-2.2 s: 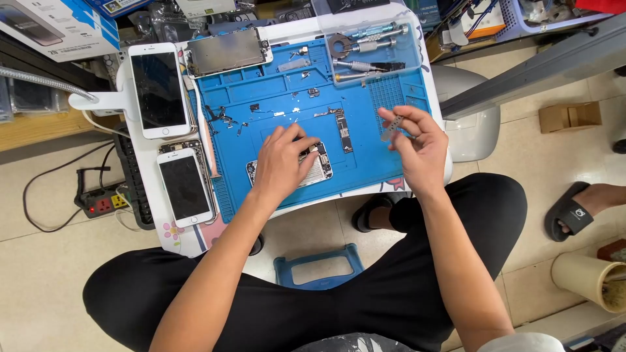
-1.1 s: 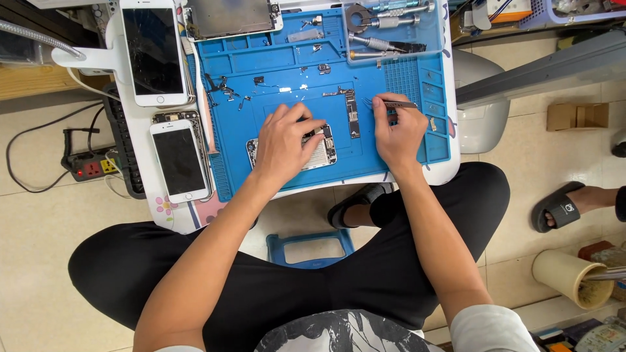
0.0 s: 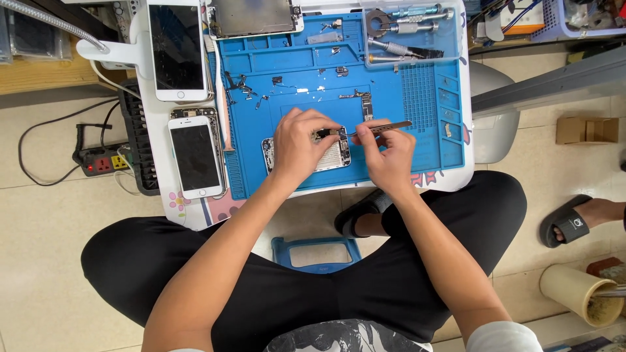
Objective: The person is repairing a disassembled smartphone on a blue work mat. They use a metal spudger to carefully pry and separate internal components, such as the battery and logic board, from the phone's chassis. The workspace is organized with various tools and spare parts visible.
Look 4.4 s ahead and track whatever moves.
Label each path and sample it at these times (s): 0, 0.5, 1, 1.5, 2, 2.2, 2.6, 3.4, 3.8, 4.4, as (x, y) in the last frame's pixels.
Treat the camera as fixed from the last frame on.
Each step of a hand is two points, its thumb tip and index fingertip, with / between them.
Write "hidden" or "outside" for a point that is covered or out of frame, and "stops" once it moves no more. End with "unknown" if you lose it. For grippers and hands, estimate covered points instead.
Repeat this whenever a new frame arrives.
metal tweezers: (382, 128) (374, 127) (375, 126) (372, 143) (372, 140) (371, 139) (383, 137) (368, 140) stops
left hand: (336, 137)/(339, 128) (336, 136)/(339, 134) (335, 135)/(339, 136) (337, 133)/(338, 134) (336, 134)/(336, 134) (336, 134)/(337, 133) (336, 135)/(337, 133) (340, 133)/(329, 138) stops
right hand: (359, 125)/(355, 140) (354, 124)/(349, 138) (356, 126)/(350, 135) (354, 136)/(347, 139) (350, 136)/(347, 136) (351, 135)/(347, 136) (363, 131)/(356, 133) (353, 136)/(350, 138) stops

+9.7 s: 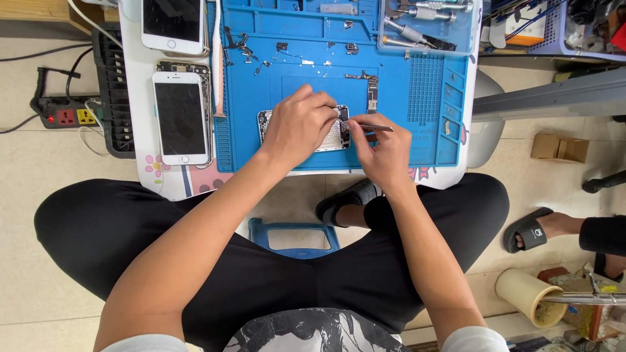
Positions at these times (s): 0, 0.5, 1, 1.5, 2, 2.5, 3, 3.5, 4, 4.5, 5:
metal tweezers: (370, 126) (365, 127) (364, 126) (376, 122) (365, 124) (363, 126) (364, 124) (365, 119) (368, 112) (378, 128) (378, 129)
left hand: (333, 114)/(331, 119) (334, 114)/(333, 118) (333, 114)/(334, 118) (334, 113)/(337, 117) (336, 114)/(337, 116) (344, 116)/(343, 116) stops
right hand: (352, 120)/(351, 121) (351, 120)/(350, 121) (351, 119)/(349, 121) (357, 117)/(354, 122) (356, 118)/(351, 119) (356, 121)/(353, 120) (354, 124)/(354, 123) (355, 120)/(351, 121) (362, 111)/(357, 116) (373, 127)/(370, 122) (364, 126)/(363, 127)

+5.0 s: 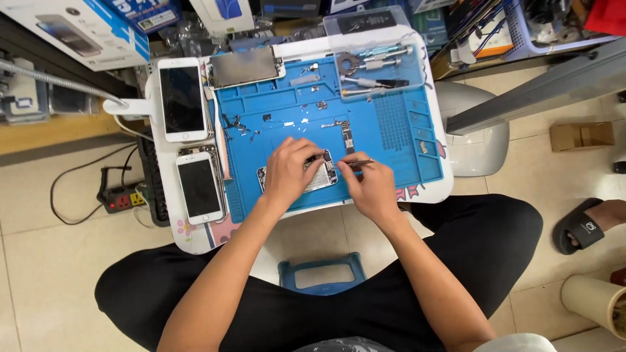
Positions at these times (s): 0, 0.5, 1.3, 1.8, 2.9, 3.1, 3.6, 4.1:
metal tweezers: (354, 162) (344, 165) (344, 160) (350, 152) (341, 171) stops
right hand: (341, 162)/(342, 164) (333, 162)/(332, 162) (333, 158)/(331, 162) (335, 150)/(333, 156) (332, 163)/(325, 163) stops

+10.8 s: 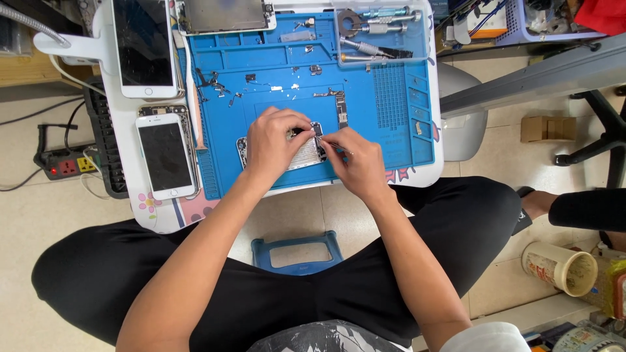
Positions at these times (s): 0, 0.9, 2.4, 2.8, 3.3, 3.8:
metal tweezers: (335, 146) (336, 145) (334, 144) (332, 145) (334, 145) (355, 134)
right hand: (324, 143)/(322, 141) (329, 143)/(326, 142) (323, 141)/(321, 140) (321, 142)/(320, 140) (323, 141)/(320, 140) (335, 133)/(330, 133)

